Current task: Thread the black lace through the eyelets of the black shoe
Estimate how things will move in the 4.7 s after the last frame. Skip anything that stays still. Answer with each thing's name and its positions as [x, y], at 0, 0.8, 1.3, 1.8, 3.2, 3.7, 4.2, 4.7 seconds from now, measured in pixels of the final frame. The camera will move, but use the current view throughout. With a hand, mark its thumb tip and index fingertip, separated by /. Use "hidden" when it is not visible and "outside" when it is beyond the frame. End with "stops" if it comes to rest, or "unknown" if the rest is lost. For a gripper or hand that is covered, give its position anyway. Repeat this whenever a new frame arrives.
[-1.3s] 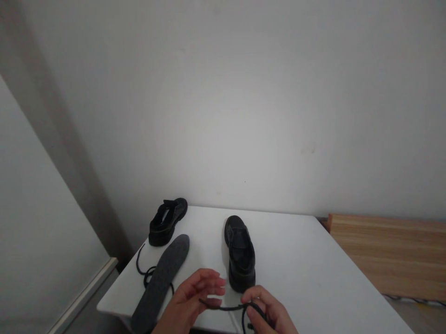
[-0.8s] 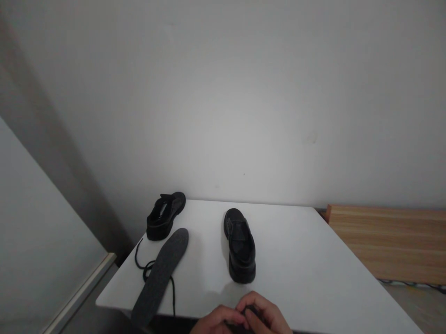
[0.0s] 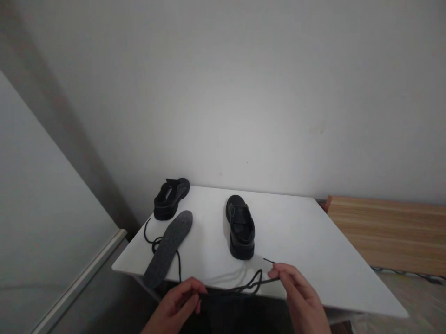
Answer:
black shoelace: [240, 289] [260, 224] [249, 185] [254, 206] [225, 197] [225, 195] [224, 194] [228, 193]
left hand: [203, 292]/[205, 298] [131, 207]/[139, 202] [172, 174]/[173, 174] [222, 191]/[222, 195] [227, 207]/[229, 208] [228, 205]/[231, 205] [226, 204]/[230, 201] [237, 204]/[237, 200]

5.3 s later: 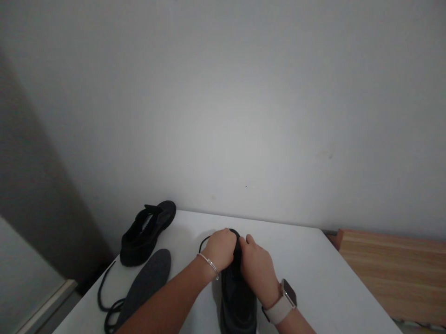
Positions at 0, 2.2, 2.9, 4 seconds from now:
black shoelace: [205, 240] [256, 263] [262, 248] [262, 249]
right hand: [249, 252]/[239, 247] [284, 257]/[275, 265] [312, 258]/[304, 261] [316, 267]/[305, 273]

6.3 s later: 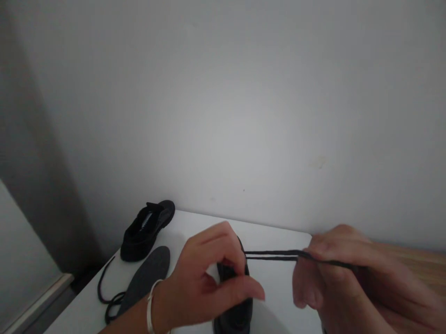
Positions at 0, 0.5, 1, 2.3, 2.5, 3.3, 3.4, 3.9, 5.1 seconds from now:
black shoelace: [268, 255] [277, 242] [254, 252] [237, 252] [237, 252] [239, 251] [239, 252] [210, 248] [247, 255]
left hand: [269, 290]/[241, 280] [235, 206]/[240, 216] [169, 206]/[168, 212] [218, 255]/[222, 258] [220, 254]/[224, 258] [228, 254]/[233, 252] [234, 260]/[234, 258] [226, 256]/[233, 253] [223, 229]/[220, 235]
right hand: [320, 259]/[313, 253] [350, 217]/[351, 221] [335, 249]/[338, 250] [252, 258]/[253, 264] [251, 258]/[251, 264] [247, 263]/[241, 255] [244, 267]/[241, 250] [244, 259]/[234, 252] [296, 231]/[292, 236]

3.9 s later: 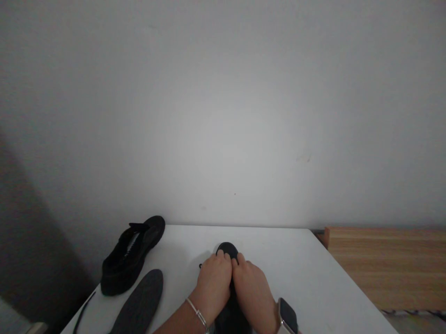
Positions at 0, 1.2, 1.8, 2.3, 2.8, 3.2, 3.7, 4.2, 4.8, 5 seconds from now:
black shoelace: [201, 265] [236, 274] [230, 272] [230, 271] [229, 271] [228, 271] [234, 281] [227, 269] stops
left hand: [220, 272]/[228, 267] [208, 246]/[206, 252] [220, 280]/[215, 297] [228, 289]/[218, 304] [229, 291]/[219, 307] [220, 269]/[220, 287] [234, 280]/[227, 293] [216, 248]/[224, 249] [166, 235]/[170, 238] [172, 238]/[176, 236]
right hand: [240, 272]/[229, 265] [286, 238]/[284, 243] [244, 277]/[249, 300] [242, 297]/[256, 331] [242, 302]/outside [243, 270]/[244, 279] [233, 264]/[231, 272] [243, 248]/[239, 255] [294, 242]/[292, 248] [297, 244]/[293, 245]

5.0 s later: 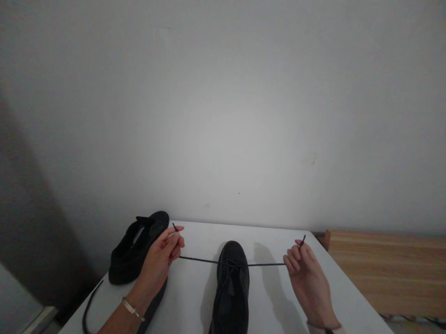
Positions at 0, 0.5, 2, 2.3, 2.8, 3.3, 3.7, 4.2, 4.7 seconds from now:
black shoelace: [233, 265] [235, 267] [236, 270] [235, 268] [237, 268] [236, 278] stops
black leather shoe: [231, 291] [231, 291] [235, 294] [234, 294] [234, 296] [234, 296] [236, 300] stops
left hand: [181, 231]/[183, 230] [217, 267]/[219, 270] [224, 280]/[234, 275] [224, 273]/[232, 271] [224, 242]/[228, 249] [226, 284]/[220, 292] [228, 288]/[223, 308] [234, 298]/[221, 320] [234, 294]/[235, 319]
right hand: [302, 243]/[297, 244] [260, 271]/[257, 276] [246, 292]/[234, 269] [248, 284]/[234, 273] [265, 248]/[260, 251] [255, 274]/[253, 280] [247, 291]/[251, 316] [246, 307]/outside [245, 298]/[247, 322]

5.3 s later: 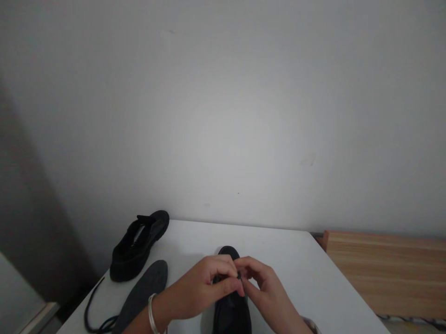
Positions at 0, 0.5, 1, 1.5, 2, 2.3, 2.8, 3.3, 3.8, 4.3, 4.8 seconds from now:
black shoelace: [238, 275] [231, 274] [231, 277] [232, 278] [232, 278] [232, 277] [231, 277] [232, 278] [233, 279] [229, 274] [234, 277]
left hand: [244, 280]/[245, 301] [196, 241]/[198, 225] [213, 276]/[216, 282] [216, 287]/[222, 294] [222, 293]/[229, 287] [218, 300]/[234, 286] [214, 297]/[230, 289] [223, 283]/[227, 289] [223, 273]/[223, 282] [225, 276]/[226, 283] [231, 275]/[230, 279]
right hand: [233, 274]/[229, 272] [283, 253]/[277, 254] [258, 281]/[252, 280] [251, 290]/[244, 296] [246, 298]/[234, 291] [246, 306]/[230, 286] [249, 302]/[234, 293] [245, 294]/[237, 297] [247, 299]/[234, 293] [235, 291]/[225, 294] [243, 268]/[239, 266]

